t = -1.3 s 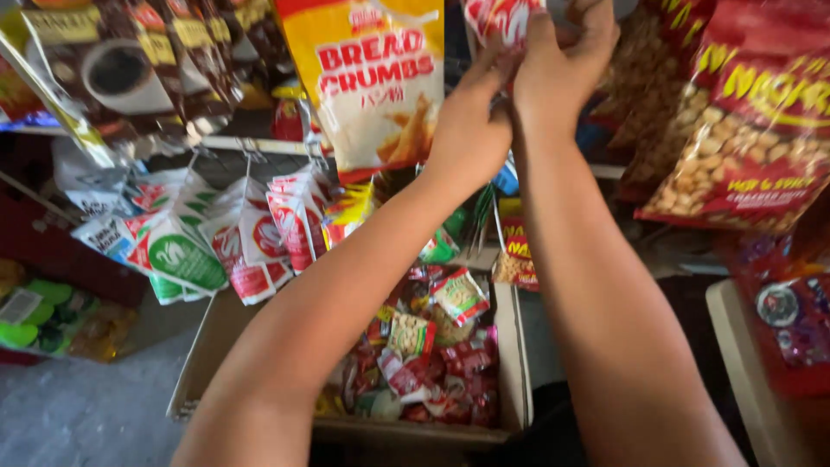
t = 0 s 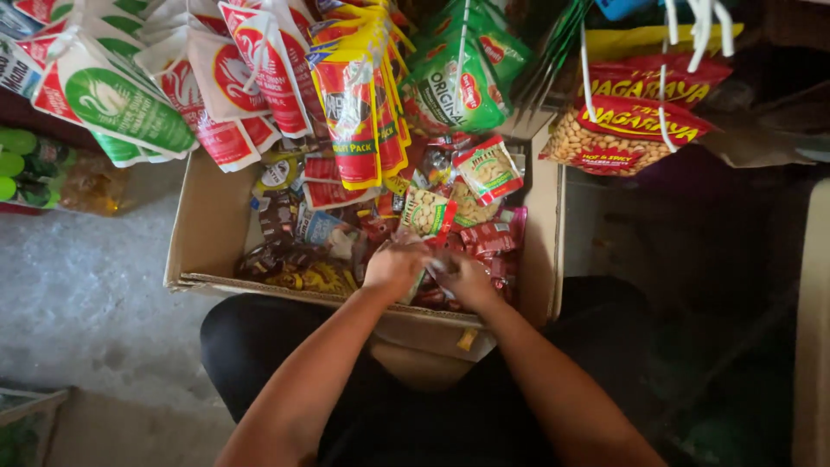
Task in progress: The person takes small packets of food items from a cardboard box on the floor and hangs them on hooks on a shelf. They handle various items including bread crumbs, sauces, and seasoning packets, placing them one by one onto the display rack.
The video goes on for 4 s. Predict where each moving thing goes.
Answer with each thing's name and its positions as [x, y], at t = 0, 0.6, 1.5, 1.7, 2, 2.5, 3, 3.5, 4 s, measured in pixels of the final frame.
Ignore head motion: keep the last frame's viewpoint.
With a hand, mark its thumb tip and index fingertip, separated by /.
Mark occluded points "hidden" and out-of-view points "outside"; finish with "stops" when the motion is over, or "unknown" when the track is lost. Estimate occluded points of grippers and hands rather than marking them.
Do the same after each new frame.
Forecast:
red and white soy sauce pouch: [423, 266] [447, 266] hidden hidden hidden hidden hidden hidden hidden
left hand: [423, 266]/[426, 259] [422, 218]/[423, 216] unknown
right hand: [438, 279]/[435, 260] [465, 216]/[453, 222] unknown

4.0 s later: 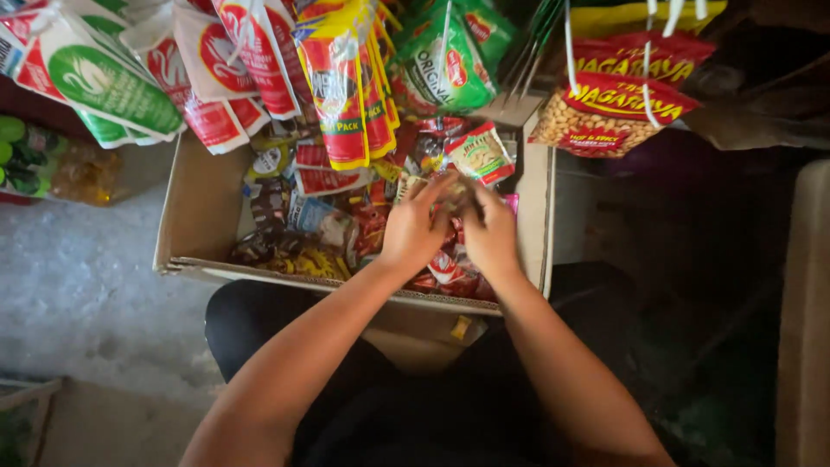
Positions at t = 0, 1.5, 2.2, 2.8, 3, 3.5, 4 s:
red and white soy sauce pouch: [447, 270] [432, 244] [492, 163] hidden hidden hidden hidden
left hand: [441, 208]/[452, 172] [432, 236]/[427, 224] [469, 216]/[468, 167] unknown
right hand: [467, 201]/[463, 173] [445, 212]/[450, 207] [481, 164]/[488, 135] unknown

